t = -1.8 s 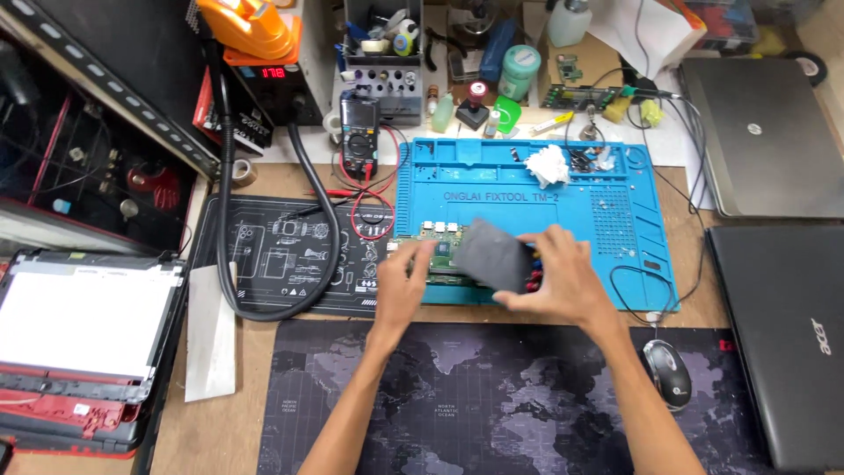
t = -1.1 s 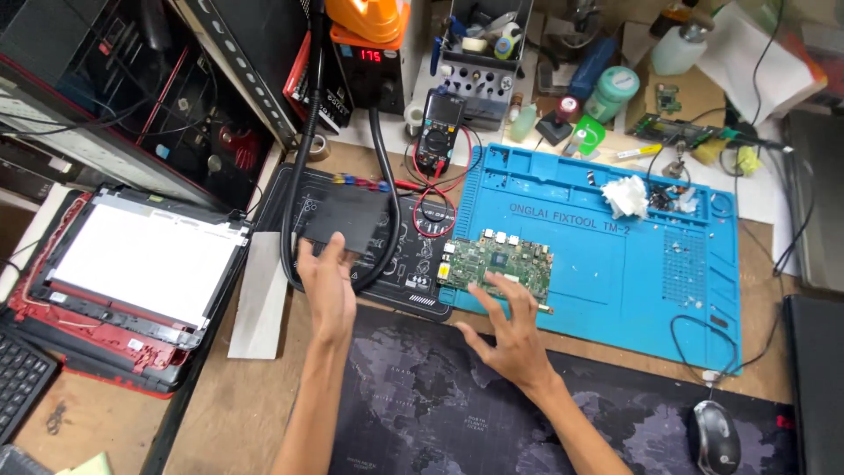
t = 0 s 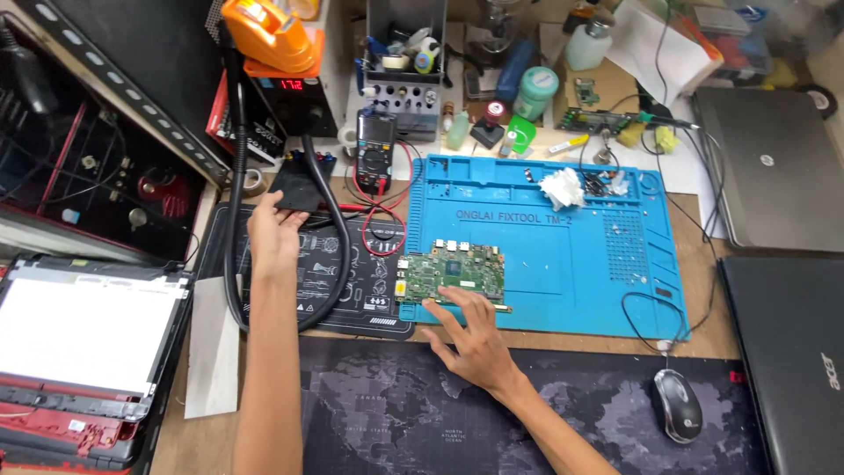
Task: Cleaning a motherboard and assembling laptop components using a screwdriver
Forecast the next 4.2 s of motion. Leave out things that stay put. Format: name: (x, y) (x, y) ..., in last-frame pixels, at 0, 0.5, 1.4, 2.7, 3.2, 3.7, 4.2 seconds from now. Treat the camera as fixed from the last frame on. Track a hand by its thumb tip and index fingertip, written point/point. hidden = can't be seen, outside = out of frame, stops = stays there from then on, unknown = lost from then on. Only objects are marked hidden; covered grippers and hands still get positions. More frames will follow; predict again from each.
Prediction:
left hand: (280, 194)/(281, 196) (288, 183)/(264, 190) (322, 202)/(317, 170) (321, 226)/(330, 216) (285, 250)/(295, 231) (182, 356)/(140, 335) (174, 359)/(140, 344)
right hand: (425, 333)/(425, 305) (434, 325)/(430, 302) (435, 323)/(430, 305) (438, 319)/(434, 308) (440, 313)/(427, 305) (228, 372)/(223, 350) (149, 333)/(171, 324)

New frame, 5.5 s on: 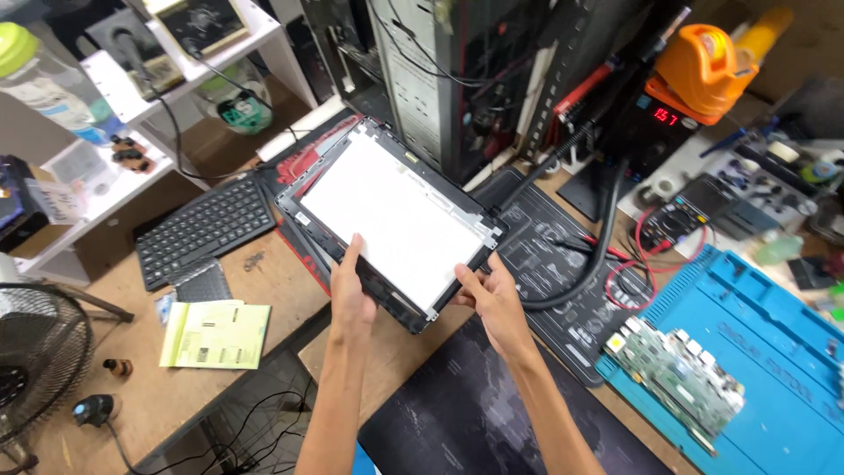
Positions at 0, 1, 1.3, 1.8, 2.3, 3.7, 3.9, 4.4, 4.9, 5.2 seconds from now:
green motherboard: (677, 379) (663, 366) (610, 292) (539, 246) (546, 248) stops
white LCD panel in black bezel: (392, 222) (387, 230) (390, 249) (423, 280) (566, 358) (686, 421) (691, 425) (691, 425) (680, 399) (676, 395)
left hand: (357, 234)/(354, 233) (360, 255)/(357, 246) (362, 269)/(367, 262) (394, 288)/(377, 276) (534, 338)/(516, 324) (671, 349)/(627, 347) (656, 366)/(646, 369) (675, 384)/(660, 379) (663, 360)/(651, 360) (655, 356)/(646, 355)
right hand: (456, 266)/(467, 236) (658, 402)/(699, 353) (600, 325)/(648, 289) (522, 268)/(562, 234) (674, 386)/(654, 357) (776, 462)/(773, 462) (797, 471)/(781, 470) (792, 472)/(777, 474) outside/(746, 459) (741, 470)/(737, 456)

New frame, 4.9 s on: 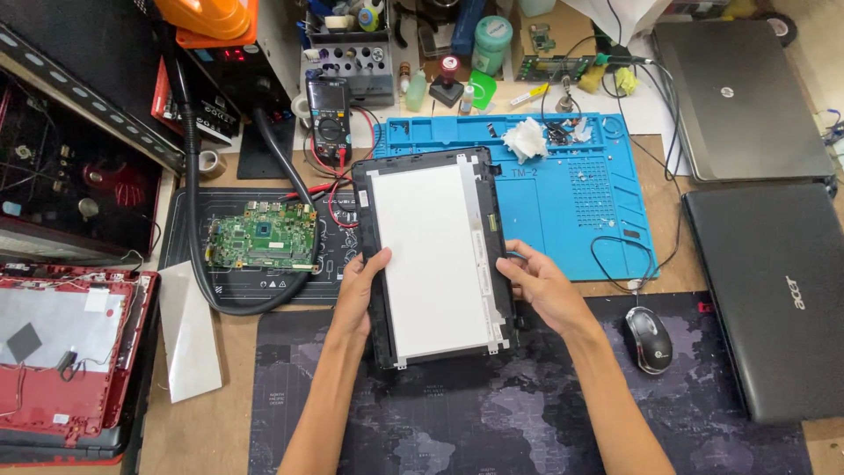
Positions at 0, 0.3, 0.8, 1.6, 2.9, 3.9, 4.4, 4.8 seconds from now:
white LCD panel in black bezel: (430, 257) (418, 260) (257, 325) outside outside (9, 384) (86, 380) (185, 384)
red laptop lid cover: (59, 348) (59, 348) (59, 348) (59, 348) (21, 365) (50, 375) (100, 382) (187, 386)
left hand: (391, 246)/(389, 252) (378, 251)/(379, 254) (223, 339)/(227, 344) outside outside (60, 420)/(80, 418) (55, 458)/(94, 431) (136, 446)/(132, 421)
right hand: (501, 264)/(494, 253) (491, 266)/(488, 258) (362, 305)/(354, 275) (69, 301)/(71, 277) (100, 335)/(167, 298) (72, 355)/(157, 323) (162, 338)/(230, 315) (254, 332)/(268, 317)

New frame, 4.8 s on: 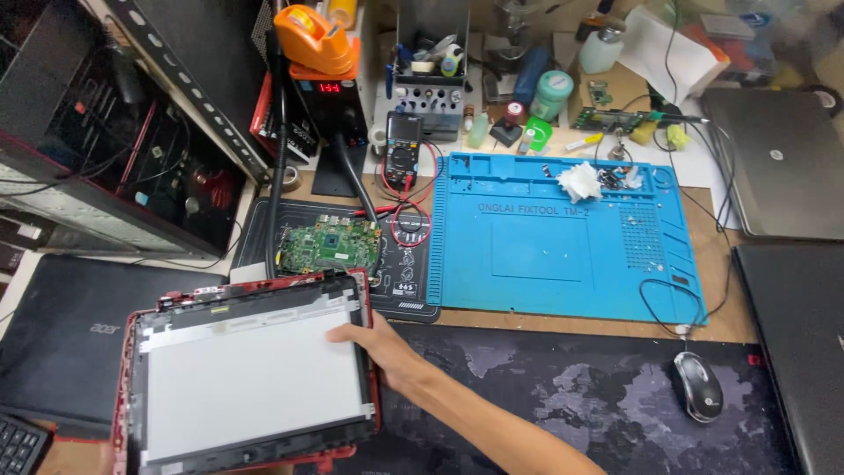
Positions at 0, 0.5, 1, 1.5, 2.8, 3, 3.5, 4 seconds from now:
green motherboard: (331, 248) (331, 248) (331, 248) (331, 248) (331, 248) (331, 248) (347, 245) (518, 290)
white LCD panel in black bezel: (251, 379) (568, 324) (826, 345) outside outside stops
red laptop lid cover: (247, 383) (562, 332) (843, 345) outside outside stops
left hand: (189, 436)/(184, 412) (407, 322)/(410, 313) (672, 278)/(658, 280) (793, 256)/(761, 233) (516, 230)/(514, 211) (339, 254)/(369, 205) (335, 288)/(353, 216) (499, 335)/(525, 265)
right hand: (327, 335)/(333, 324) (613, 329)/(611, 303) (842, 405)/outside outside (538, 315)/(532, 295) (533, 310)/(528, 291) (534, 308)/(530, 291) (505, 344)/(520, 254)

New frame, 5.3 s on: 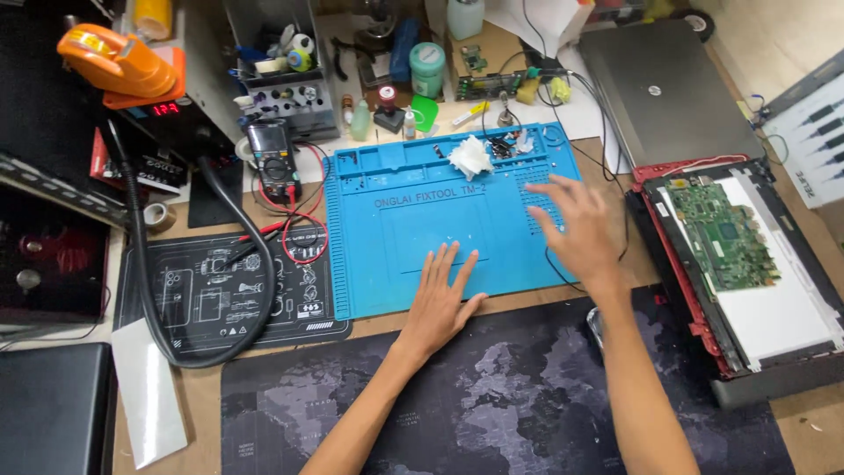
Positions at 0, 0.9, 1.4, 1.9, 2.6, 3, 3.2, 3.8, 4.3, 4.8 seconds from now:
black Acer laptop: (40, 416) (40, 416) (40, 416) (40, 416) outside outside (4, 464) (155, 437) (418, 380) (442, 324)
flat silver-white rectangular plate: (148, 392) (148, 392) (148, 392) (140, 396) (121, 378) (134, 378) stops
left hand: (487, 295)/(479, 253) (266, 305)/(261, 284) outside outside outside outside outside outside/(71, 451) (260, 337)/(292, 290) (325, 261)/(337, 263)
right hand: (529, 206)/(527, 188) (319, 246)/(308, 227) (105, 406)/(95, 368) outside/(61, 409) (38, 472)/(85, 417) (34, 456)/(71, 428) (32, 463)/(56, 439) (282, 403)/(250, 382) (545, 329)/(540, 281) (546, 305)/(550, 269)

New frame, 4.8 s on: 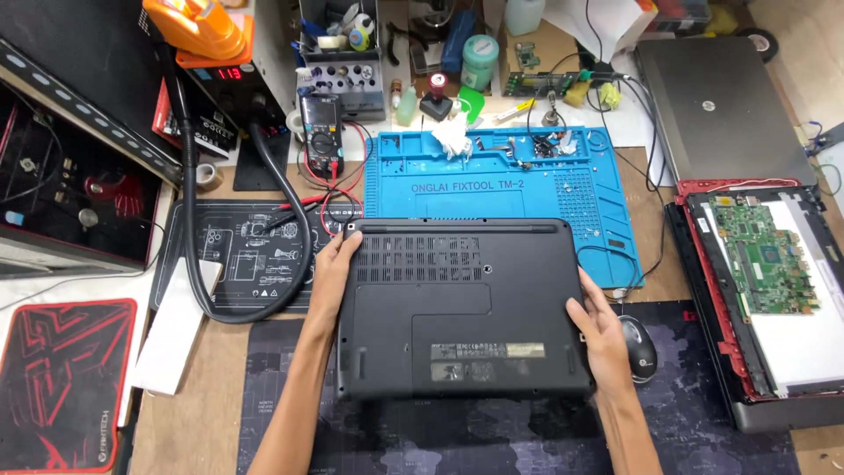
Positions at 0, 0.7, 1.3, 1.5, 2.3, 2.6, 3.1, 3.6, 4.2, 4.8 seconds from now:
black Acer laptop: (463, 310) (463, 272) stops
black precision screwdriver: hidden hidden hidden hidden hidden hidden hidden (291, 74) (461, 203) (466, 218)
left hand: (359, 234)/(369, 238) (365, 210)/(359, 202) (362, 208)/(355, 199) (363, 207)/(356, 199) (348, 212)/(356, 195) (342, 217)/(355, 194) (343, 218)/(357, 196) (342, 216)/(354, 196) (352, 218)/(362, 201) (415, 257)/(422, 234)
right hand: (570, 302)/(577, 269) (558, 263)/(573, 233) (532, 263)/(563, 229) (518, 267)/(553, 229) (507, 257)/(526, 226) (480, 238)/(491, 211) (321, 133)/(290, 97) (304, 100)/(276, 76) (473, 190)/(492, 177) (467, 213)/(487, 191)

